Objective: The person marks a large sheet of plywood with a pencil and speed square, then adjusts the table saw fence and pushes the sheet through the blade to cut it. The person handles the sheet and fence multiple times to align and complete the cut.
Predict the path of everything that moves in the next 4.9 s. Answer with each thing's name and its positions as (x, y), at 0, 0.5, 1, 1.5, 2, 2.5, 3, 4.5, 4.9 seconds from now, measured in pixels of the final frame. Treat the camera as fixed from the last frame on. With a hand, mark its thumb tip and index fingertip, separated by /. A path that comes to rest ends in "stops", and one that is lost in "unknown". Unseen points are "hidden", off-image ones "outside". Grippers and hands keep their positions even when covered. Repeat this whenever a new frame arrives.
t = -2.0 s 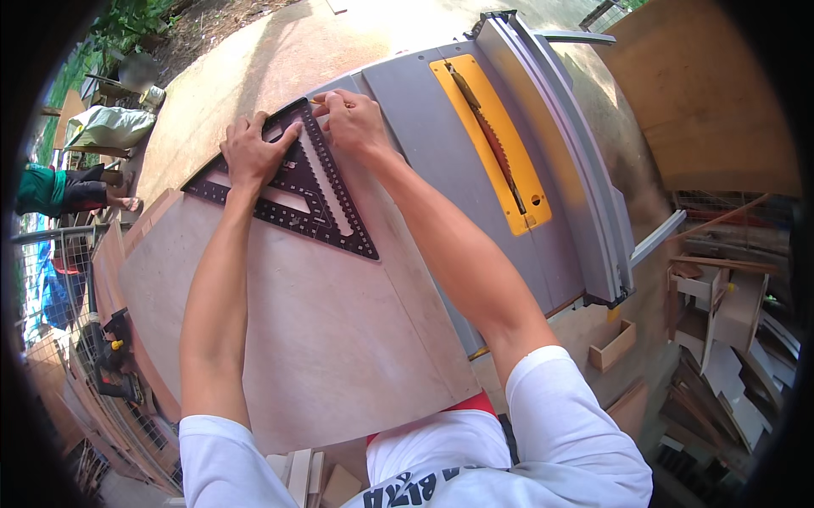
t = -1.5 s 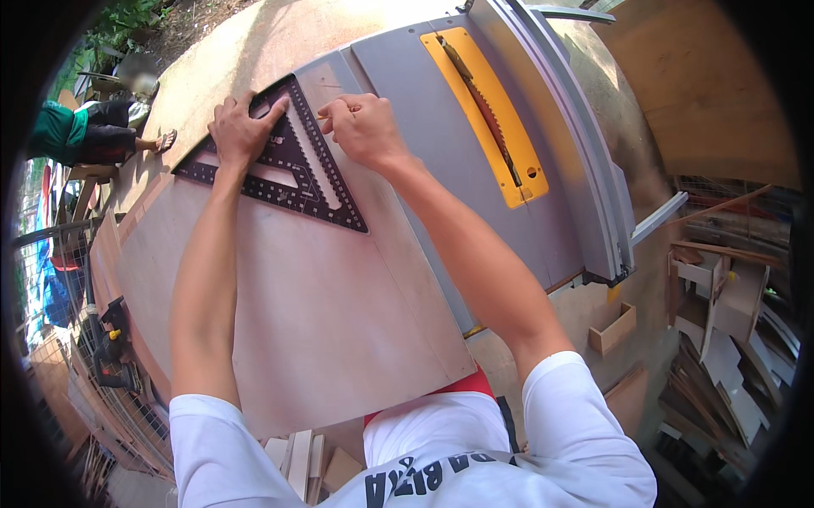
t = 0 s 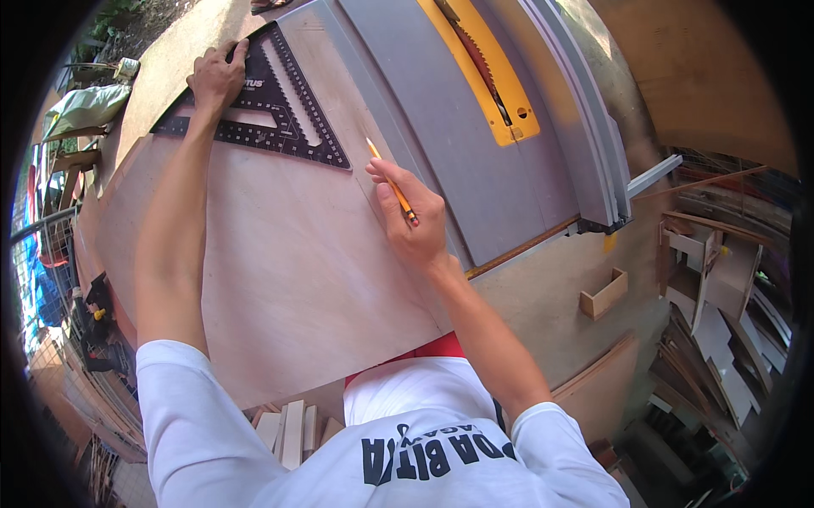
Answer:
yellow pencil: (393, 184) (378, 182) (378, 184) (379, 180) (383, 179) (387, 179) (392, 178) (315, 31) (345, 88)
left hand: (246, 43)/(236, 41) (246, 45)/(237, 47) (240, 63)/(208, 66) (234, 55)/(223, 59) (240, 54)/(221, 57) (245, 54)/(217, 61) (242, 54)/(217, 53) (266, 68)/(219, 64) (261, 64)/(214, 60)
right hand: (383, 184)/(379, 159) (359, 188)/(357, 164) (364, 190)/(358, 168) (357, 191)/(359, 164) (361, 195)/(361, 168) (365, 192)/(363, 167) (362, 192)/(371, 167) (303, 24)/(294, 24) (340, 83)/(326, 88)

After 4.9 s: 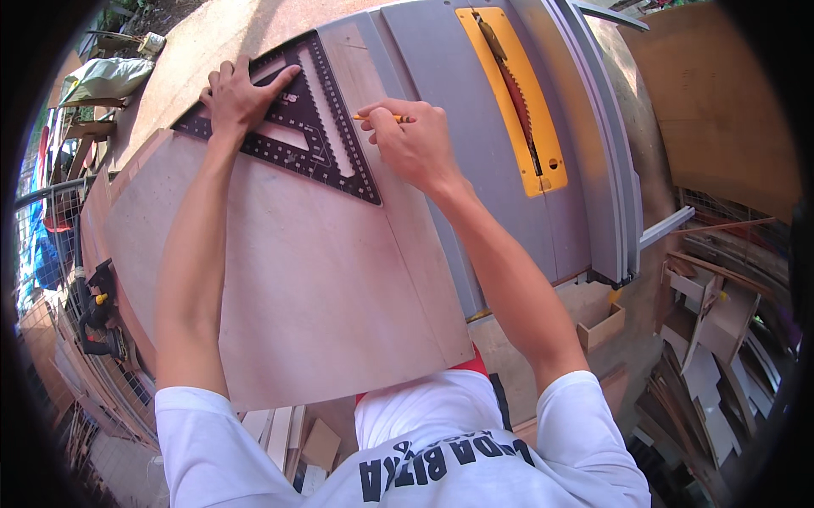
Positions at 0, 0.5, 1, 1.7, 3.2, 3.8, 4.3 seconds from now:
black triangular speed square: (294, 122) (296, 117) (294, 116) (214, 81) (187, 398) (160, 321) (156, 333)
yellow pencil: (384, 118) (422, 205) (423, 199) (516, 362) (439, 387) (384, 410) (385, 434)
left hand: (295, 73)/(246, 59) (296, 71)/(247, 55) (294, 70)/(245, 56) (132, 91)/(135, 85) (185, 439)/(191, 436) (148, 360)/(160, 357) (149, 366)/(151, 370)
right hand: (381, 113)/(364, 113) (419, 202)/(398, 198) (419, 194)/(400, 193) (511, 355)/(506, 353) (426, 392)/(438, 387) (376, 417)/(383, 406) (386, 440)/(381, 431)

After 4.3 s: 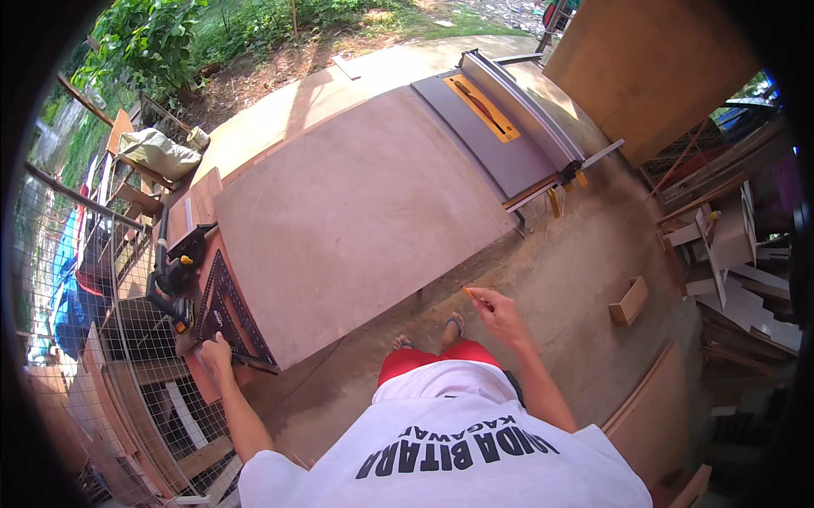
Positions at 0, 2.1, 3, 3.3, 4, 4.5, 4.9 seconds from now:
aluminium table saw fence: (532, 108) (532, 108) (523, 112) (521, 107) (530, 105) (513, 103) (508, 86)
left hand: (218, 333)/(216, 344) (740, 224)/(731, 174) (539, 194)/(541, 194) (542, 194)/(538, 196) (561, 197)/(547, 207) (553, 208)/(545, 214) (560, 223)/(545, 231)
right hand: (476, 303)/(470, 295) (567, 252)/(566, 252) (632, 172)/(631, 174) (643, 168)/(643, 170) (607, 98)/(606, 100) (554, 60)/(549, 63) (453, 59)/(447, 69)

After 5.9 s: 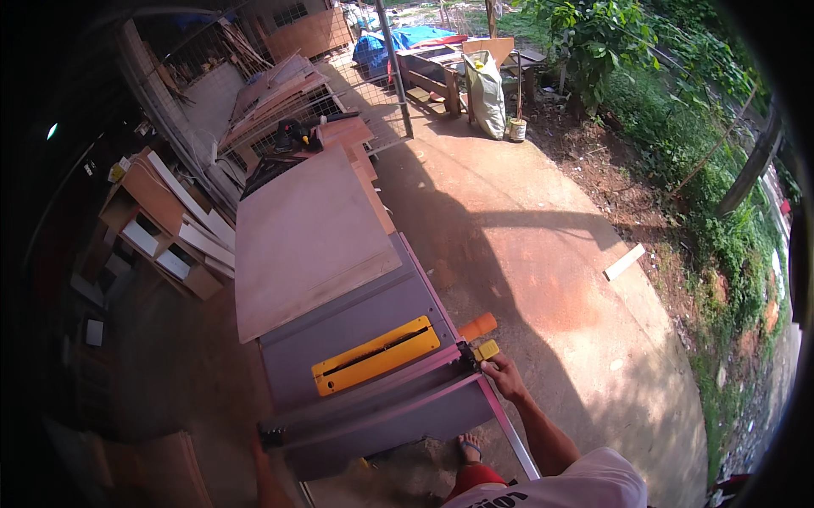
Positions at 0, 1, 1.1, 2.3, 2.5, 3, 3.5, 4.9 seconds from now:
aluminium table saw fence: (375, 404) (409, 432) (410, 450) outside outside outside outside outside
left hand: (253, 422)/(262, 417) (237, 463)/(241, 454) (240, 472)/(243, 463) outside outside outside outside outside
right hand: (481, 365)/(479, 356) (540, 394)/(544, 396) (545, 409)/(550, 410) outside/(565, 507) outside/(566, 507) outside/(563, 506) outside/(555, 507) (613, 455)/(607, 454)

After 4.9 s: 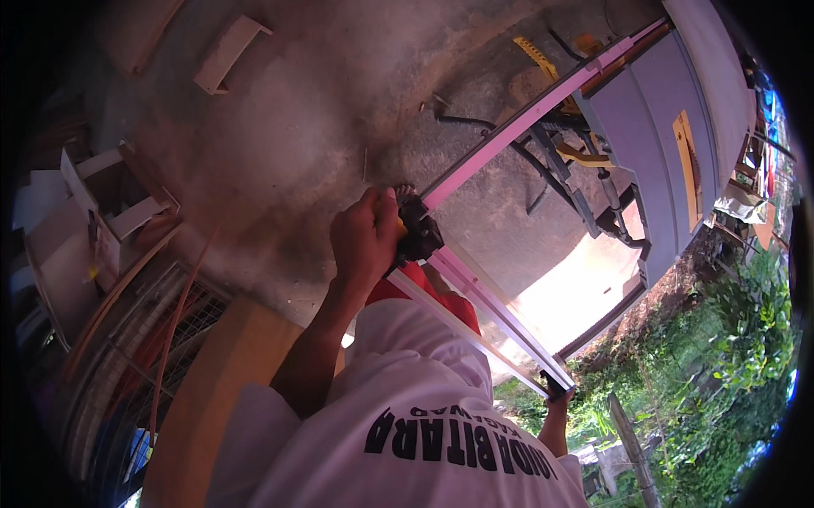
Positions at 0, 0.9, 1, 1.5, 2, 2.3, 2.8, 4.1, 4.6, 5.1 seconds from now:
aluminium table saw fence: (490, 309) (486, 305) (483, 306) (500, 311) (491, 303) (492, 301) (511, 312) (509, 306) (500, 316) (500, 310)
left hand: (391, 194)/(385, 208) (357, 147)/(366, 166) (354, 137)/(362, 156) (381, 122)/(376, 142) (414, 134)/(423, 168) (357, 111)/(373, 128) (357, 210)/(356, 177) (481, 197)/(470, 181) (467, 203)/(458, 196) (448, 212)/(449, 197)
right hand: (570, 375)/(563, 367) (568, 366)/(556, 354) (568, 361)/(552, 347) (572, 363)/(552, 345) (562, 342)/(544, 328) (568, 360)/(552, 345) (558, 382)/(552, 366) (584, 350)/(586, 347) (570, 348)/(575, 344) (563, 353)/(564, 343)

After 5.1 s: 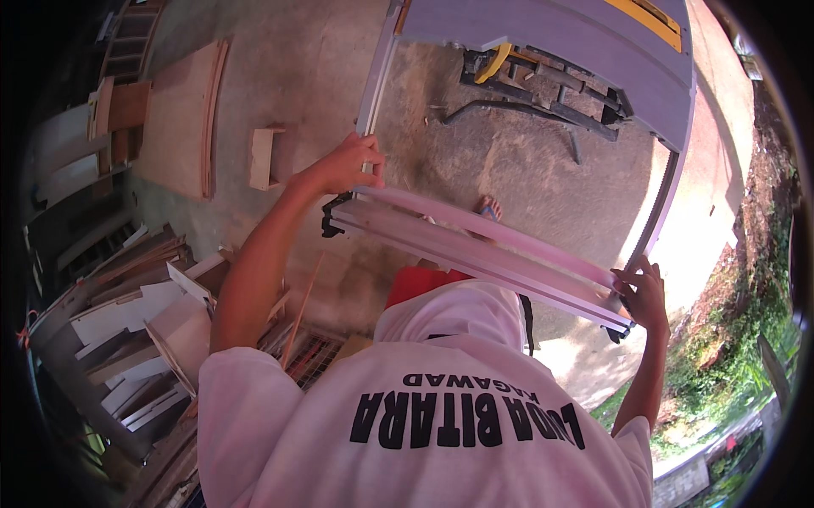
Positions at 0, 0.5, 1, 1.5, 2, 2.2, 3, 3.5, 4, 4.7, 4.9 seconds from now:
aluminium table saw fence: (481, 254) (501, 283) (445, 248) (441, 264) (466, 243) (472, 244) (433, 284) (422, 306) (422, 325) (426, 290) (420, 261)
yellow rail lock lever: (493, 62) (493, 62) (493, 62) (493, 62) (496, 64) (474, 61) (451, 58) stops
left hand: (376, 189)/(371, 179) (365, 247)/(381, 194) (380, 211)/(393, 206) (394, 228)/(394, 209) (375, 230)/(390, 216) (379, 225)/(395, 212) (373, 241)/(388, 232) (382, 244)/(390, 232) (355, 256)/(354, 232) (214, 126)/(221, 114) (225, 66)/(236, 54)
right hand: (618, 286)/(617, 273) (560, 312)/(578, 259) (572, 295)/(564, 253) (485, 133)/(507, 121) (477, 74)/(493, 83) (467, 59)/(470, 69) (472, 260)/(493, 245) (440, 270)/(468, 257) (436, 277)/(457, 267) (431, 286)/(436, 283) (345, 131)/(365, 128)

